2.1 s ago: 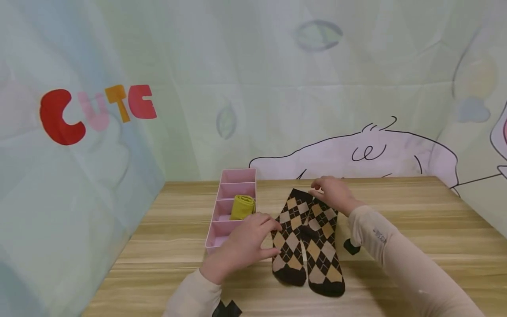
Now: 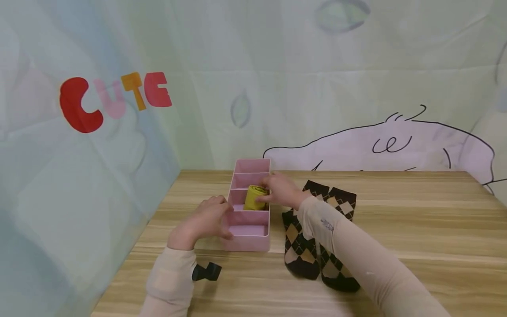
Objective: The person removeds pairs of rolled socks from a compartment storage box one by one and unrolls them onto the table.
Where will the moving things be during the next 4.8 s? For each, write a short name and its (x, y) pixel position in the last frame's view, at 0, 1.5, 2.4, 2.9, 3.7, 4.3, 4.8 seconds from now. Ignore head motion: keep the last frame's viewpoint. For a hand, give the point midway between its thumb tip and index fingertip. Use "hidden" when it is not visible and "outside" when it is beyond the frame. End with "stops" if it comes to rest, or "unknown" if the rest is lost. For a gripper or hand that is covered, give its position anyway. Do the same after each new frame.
yellow sock with bear design: (255, 197) (254, 197) (255, 192) (260, 191) (283, 192) (300, 196) (316, 204)
yellow sock with bear design: (255, 197) (254, 197) (255, 192) (260, 191) (283, 192) (300, 196) (316, 204)
left hand: (223, 223) (225, 223) (231, 216) (240, 207) (257, 205) (269, 209) (277, 215)
right hand: (249, 195) (245, 196) (247, 186) (253, 184) (274, 184) (293, 189) (307, 198)

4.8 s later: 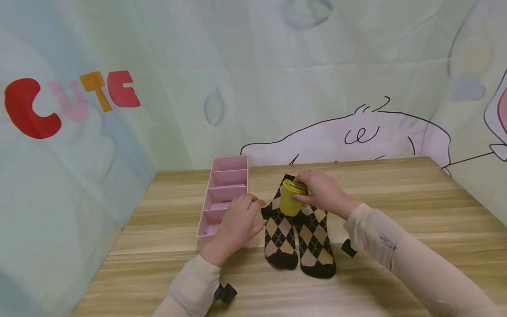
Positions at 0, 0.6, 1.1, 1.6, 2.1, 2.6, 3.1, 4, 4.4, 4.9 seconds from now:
yellow sock with bear design: (292, 198) (307, 209) (322, 217) (334, 222) (339, 224) (342, 225) (345, 227) (350, 230) stops
yellow sock with bear design: (292, 198) (307, 209) (322, 217) (334, 222) (339, 224) (342, 225) (345, 227) (350, 230) stops
left hand: (255, 211) (264, 218) (274, 223) (288, 224) (298, 226) (307, 226) (321, 227) (326, 228) (326, 227) (324, 224)
right hand: (284, 192) (299, 203) (314, 211) (327, 215) (335, 215) (341, 217) (345, 221) (350, 225) (346, 224) (339, 227)

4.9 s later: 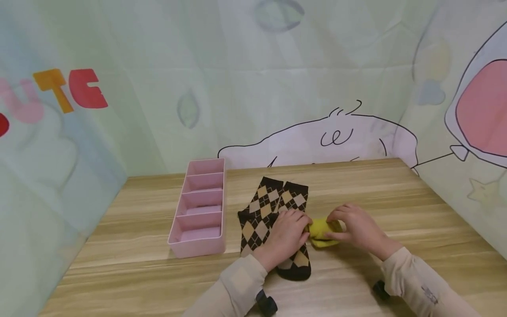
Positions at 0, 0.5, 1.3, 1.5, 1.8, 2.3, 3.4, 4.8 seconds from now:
yellow sock with bear design: (324, 232) (322, 233) (321, 241) (321, 243) (320, 244) (322, 244) (322, 239) (324, 238)
yellow sock with bear design: (324, 232) (322, 233) (321, 241) (321, 243) (320, 244) (322, 244) (322, 239) (324, 238)
left hand: (300, 226) (300, 227) (297, 243) (301, 254) stops
right hand: (315, 228) (315, 231) (316, 239) (315, 241) (315, 244) (316, 240) (317, 221) (319, 221)

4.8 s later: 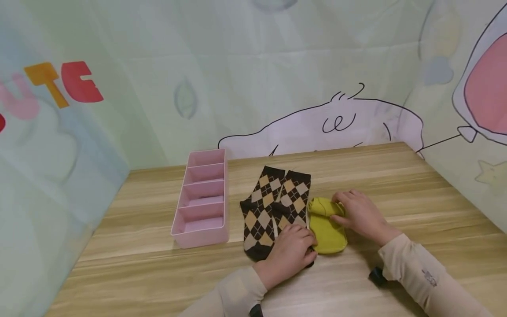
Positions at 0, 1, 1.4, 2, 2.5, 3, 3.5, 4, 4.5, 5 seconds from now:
right hand: (322, 210) (323, 202) (323, 198) (322, 193) (320, 195) (322, 200) (323, 200) (320, 198) (321, 190) (320, 187)

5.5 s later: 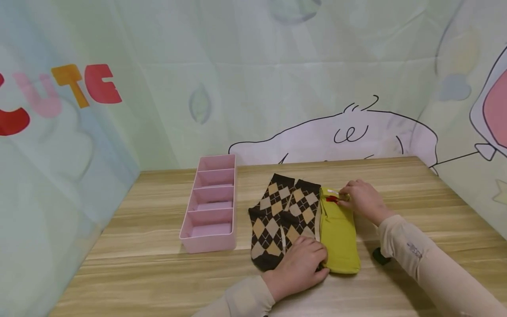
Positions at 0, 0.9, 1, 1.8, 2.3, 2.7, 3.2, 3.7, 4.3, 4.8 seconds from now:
yellow sock with bear design: (339, 232) (340, 235) (340, 235) (340, 235) (341, 235) (340, 235) (340, 235) (340, 234) (342, 231) (351, 227)
left hand: (316, 264) (318, 267) (318, 268) (316, 271) (316, 272) (316, 272) (317, 273) (318, 268) (322, 265) (332, 262)
right hand: (328, 198) (333, 198) (333, 198) (335, 192) (335, 191) (334, 192) (334, 192) (332, 195) (335, 189) (343, 184)

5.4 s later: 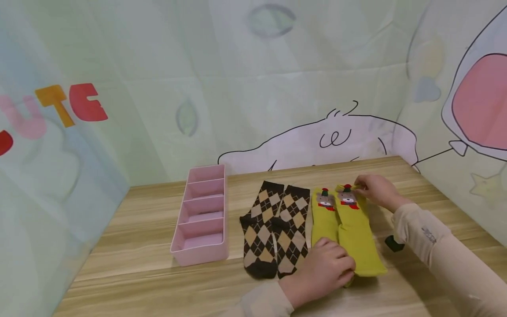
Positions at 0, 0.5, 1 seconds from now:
yellow sock with bear design: (356, 231) (363, 236) (364, 240)
left hand: (343, 268) (351, 273) (350, 278)

